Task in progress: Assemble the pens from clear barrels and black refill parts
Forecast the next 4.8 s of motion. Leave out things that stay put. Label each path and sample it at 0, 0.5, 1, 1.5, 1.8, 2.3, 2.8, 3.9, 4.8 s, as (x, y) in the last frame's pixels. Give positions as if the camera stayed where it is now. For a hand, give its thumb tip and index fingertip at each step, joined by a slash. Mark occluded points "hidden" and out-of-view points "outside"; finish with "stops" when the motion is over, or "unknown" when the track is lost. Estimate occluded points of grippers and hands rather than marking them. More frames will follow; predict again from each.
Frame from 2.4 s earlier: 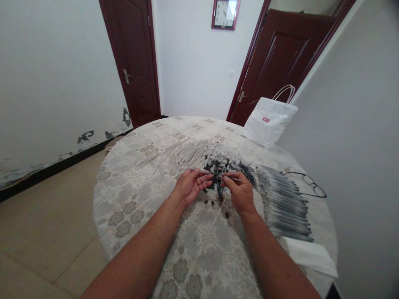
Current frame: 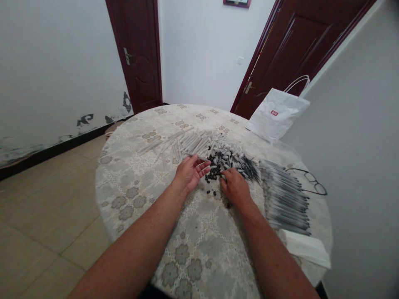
clear pen barrel: (197, 159) (199, 160) (205, 162) (207, 164) (207, 163) (210, 164) stops
left hand: (199, 155)/(198, 158) (204, 157)/(201, 159) (210, 162)/(207, 163) (211, 163)/(208, 163) (212, 163)/(208, 163) (215, 166)/(211, 166) stops

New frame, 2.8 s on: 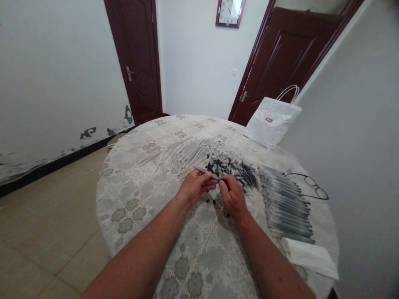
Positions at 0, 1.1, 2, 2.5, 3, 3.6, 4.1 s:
clear pen barrel: (207, 173) (207, 173) (208, 174) (208, 174) (209, 174) (222, 168) (222, 172)
left hand: (213, 173)/(209, 174) (213, 173)/(209, 174) (213, 175)/(209, 175) (213, 174)/(210, 175) (211, 173)/(210, 176) (200, 181)/(200, 180) (204, 186)/(207, 183)
right hand: (222, 182)/(220, 183) (223, 182)/(223, 181) (223, 182)/(221, 191) (223, 182)/(222, 191) (222, 183)/(219, 184) (233, 178)/(230, 176) (237, 177)/(236, 173)

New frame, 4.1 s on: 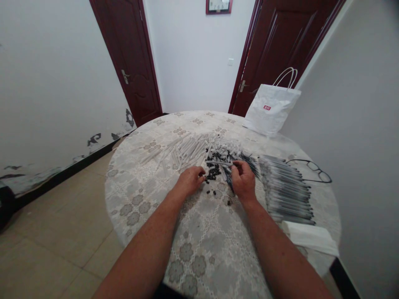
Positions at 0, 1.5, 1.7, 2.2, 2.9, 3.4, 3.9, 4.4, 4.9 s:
clear pen barrel: (219, 164) (234, 161) (223, 166) (215, 167) (204, 170) (197, 171) (198, 172) (204, 174) (206, 180)
left hand: (204, 178)/(206, 176) (213, 177)/(215, 174) (204, 171)/(202, 167) (199, 167)/(198, 168) (191, 163)/(189, 164) (185, 160)/(186, 164) (187, 161)/(188, 164) (202, 166)/(202, 163) (202, 167)/(202, 164)
right hand: (234, 167)/(233, 163) (247, 165)/(245, 161) (242, 167)/(241, 164) (233, 168)/(233, 166) (218, 179)/(215, 174) (210, 181)/(205, 175) (210, 178)/(208, 179) (208, 182)/(208, 182) (210, 180)/(205, 177)

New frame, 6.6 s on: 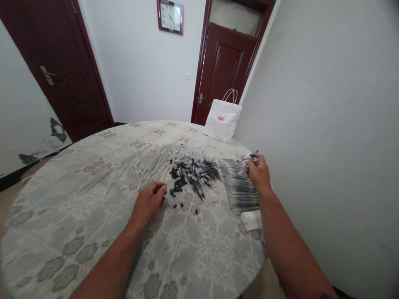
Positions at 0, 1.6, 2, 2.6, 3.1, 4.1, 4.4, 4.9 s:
left hand: (168, 186)/(167, 188) (168, 188)/(168, 190) (165, 188)/(166, 189) (154, 188)/(156, 185) (156, 192)/(160, 188) (163, 190)/(160, 186) (161, 186)/(157, 187) (163, 188)/(164, 186)

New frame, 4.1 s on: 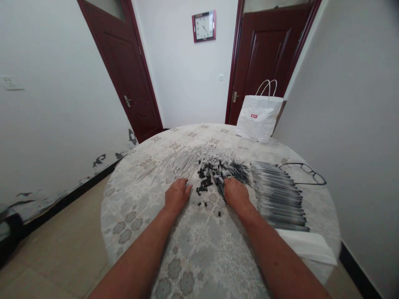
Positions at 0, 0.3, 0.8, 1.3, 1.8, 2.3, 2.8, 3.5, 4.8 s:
clear pen barrel: hidden hidden (197, 182) (203, 183) (203, 184) (203, 184) (182, 174) (175, 173) (174, 174)
black pen refill: hidden hidden (217, 179) (222, 176) (228, 177) (218, 178) hidden hidden hidden
left hand: (190, 186)/(188, 182) (189, 183)/(186, 183) (187, 184)/(189, 183) (191, 186)/(192, 185) (192, 188)/(193, 186) (192, 188)/(193, 187) (178, 179)/(178, 179) (170, 177)/(170, 177) (170, 177)/(169, 177)
right hand: (228, 186)/(226, 186) (227, 190)/(226, 188) (219, 178)/(217, 179) (220, 178)/(221, 177) (216, 181)/(217, 178) (227, 175)/(223, 173) (220, 209)/(220, 206) (195, 207)/(192, 205) (195, 195)/(192, 189)

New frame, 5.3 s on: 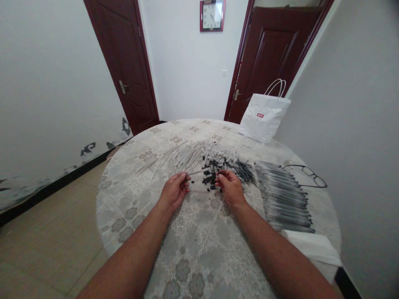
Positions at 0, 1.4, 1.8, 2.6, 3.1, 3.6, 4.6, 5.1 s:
small black pen tip: (218, 173) (217, 171) (216, 173) (216, 175) (215, 174) (215, 175) (213, 177) (213, 181)
right hand: (220, 175)/(220, 172) (220, 174)/(220, 171) (218, 176)/(218, 173) (218, 176)/(217, 173) (217, 177)/(216, 174) (216, 177)/(215, 175) (215, 181)/(212, 177) (215, 183)/(214, 190)

